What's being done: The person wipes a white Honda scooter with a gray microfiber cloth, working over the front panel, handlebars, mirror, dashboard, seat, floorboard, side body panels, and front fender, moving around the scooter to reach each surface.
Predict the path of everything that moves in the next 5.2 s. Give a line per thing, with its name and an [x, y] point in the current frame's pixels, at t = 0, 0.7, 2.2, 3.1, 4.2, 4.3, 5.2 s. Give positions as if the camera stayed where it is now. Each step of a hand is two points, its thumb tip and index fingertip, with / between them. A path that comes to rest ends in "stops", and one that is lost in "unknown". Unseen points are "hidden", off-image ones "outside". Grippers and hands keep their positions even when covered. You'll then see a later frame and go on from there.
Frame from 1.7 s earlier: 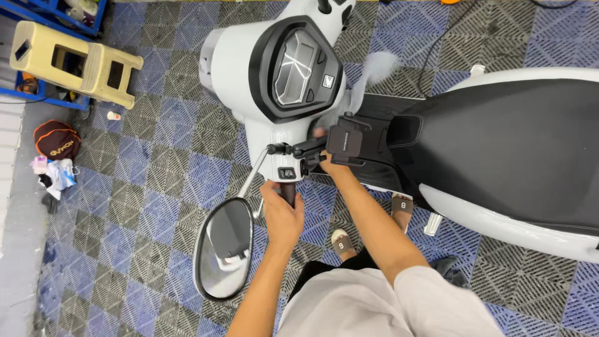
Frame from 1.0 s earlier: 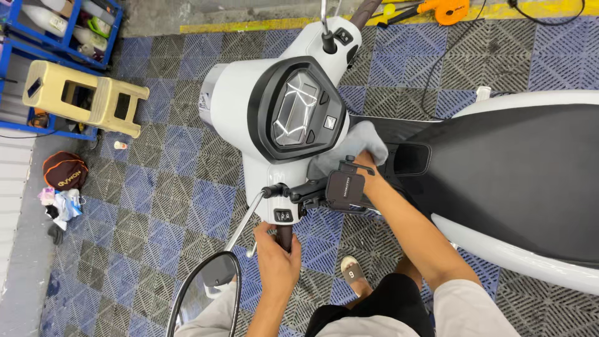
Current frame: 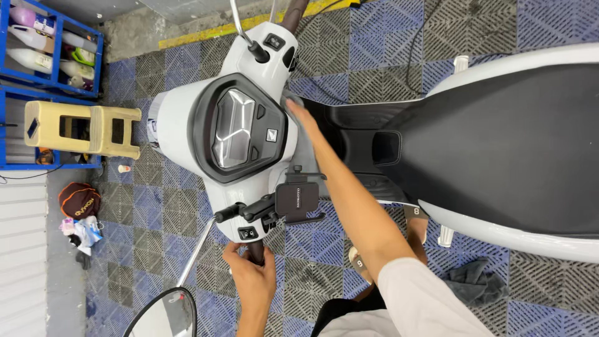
gray microfiber cloth: [301, 145] [281, 167] [299, 124] [293, 104] [285, 80] [301, 92] [300, 125]
right hand: [288, 96]/[275, 99] [270, 196]/[262, 192] [291, 129]/[283, 124] [270, 86]/[284, 85] [277, 103]/[273, 92] [302, 105]/[298, 96] [293, 109]/[288, 120]

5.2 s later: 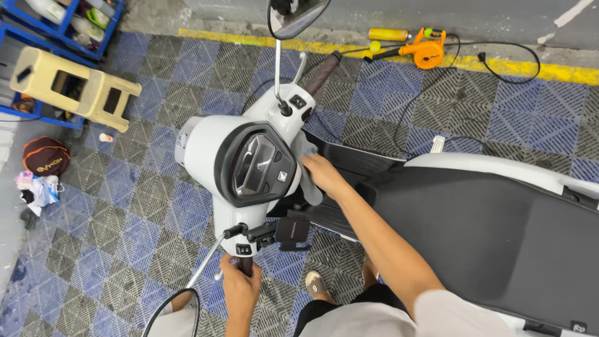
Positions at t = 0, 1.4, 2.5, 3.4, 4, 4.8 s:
gray microfiber cloth: [307, 167] [257, 153] [255, 159] [275, 168] [346, 186] [265, 145]
left hand: [254, 262]/[230, 253] [260, 260]/[238, 245] [260, 266]/[236, 249] [257, 264]/[235, 251] [260, 262]/[237, 247] [255, 259]/[243, 248]
right hand: [305, 154]/[298, 159] [270, 183]/[238, 174] [281, 160]/[255, 152] [299, 183]/[273, 199] [362, 176]/[354, 170] [283, 185]/[272, 167]

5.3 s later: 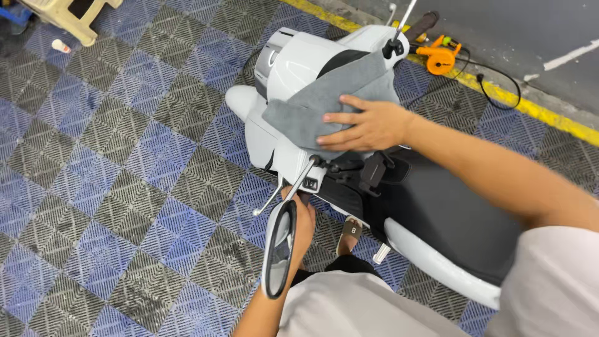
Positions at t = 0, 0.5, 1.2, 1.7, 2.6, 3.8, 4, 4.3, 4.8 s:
gray microfiber cloth: [328, 105] [353, 86] [328, 96] [357, 98] [385, 48] [377, 131] [389, 171] [337, 148] [349, 204]
left hand: [311, 209]/[296, 191] [301, 210]/[284, 192] [298, 212]/[281, 192] [298, 208]/[280, 191] [296, 213]/[275, 195] [302, 205]/[285, 186] [311, 202]/[288, 188] [292, 196]/[291, 194] [306, 200]/[306, 196]
right hand: [350, 146]/[322, 148] [353, 92]/[347, 58] [310, 145]/[302, 128] [368, 108]/[367, 89] [349, 41]/[336, 37] [399, 121]/[381, 115] [414, 173]/[396, 154] [329, 166]/[316, 157] [299, 189]/[303, 176]

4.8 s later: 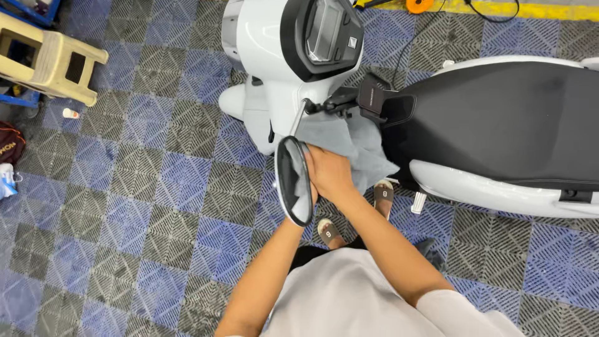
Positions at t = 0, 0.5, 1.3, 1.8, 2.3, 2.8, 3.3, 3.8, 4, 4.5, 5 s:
gray microfiber cloth: [354, 145] [345, 159] [354, 97] [451, 58] [333, 113] [367, 197] [312, 300] [318, 278] [351, 281] hidden hidden
left hand: [311, 155]/[311, 153] [328, 159]/[312, 148] [317, 152]/[292, 148] [317, 162]/[291, 161] [317, 163]/[295, 158] [343, 200]/[338, 193] [305, 310]/[295, 292] [321, 313]/[327, 298] outside/[392, 325] [342, 204]/[329, 199] [272, 169]/[264, 157]
right hand: [300, 146]/[301, 134] [361, 142]/[352, 138] [362, 74]/[347, 74] [460, 54]/[448, 48] [318, 141]/[313, 143] [387, 166]/[363, 169] [321, 278]/[317, 275] [366, 252]/[366, 245] unknown

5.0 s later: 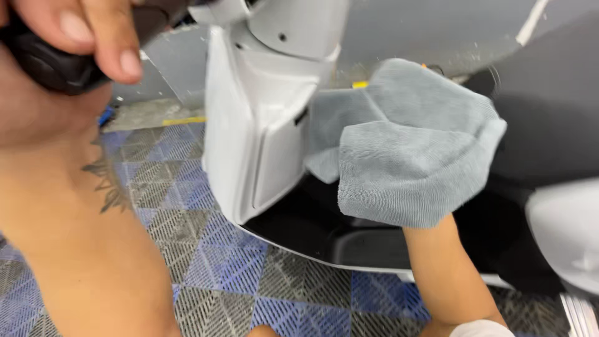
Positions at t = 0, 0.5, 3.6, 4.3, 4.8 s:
left hand: [50, 0]/[99, 58] [36, 15]/[72, 48] [370, 161]/[363, 60] [147, 121]/[110, 48] [114, 98]/[40, 16]

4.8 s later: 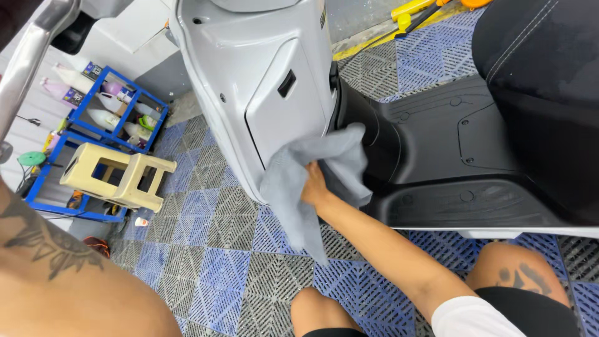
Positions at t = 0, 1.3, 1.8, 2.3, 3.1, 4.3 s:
left hand: [45, 138]/outside [176, 142]/[122, 63] [199, 131]/[131, 38] [217, 110]/[138, 29] [262, 112]/[213, 66] [300, 88]/[277, 69]

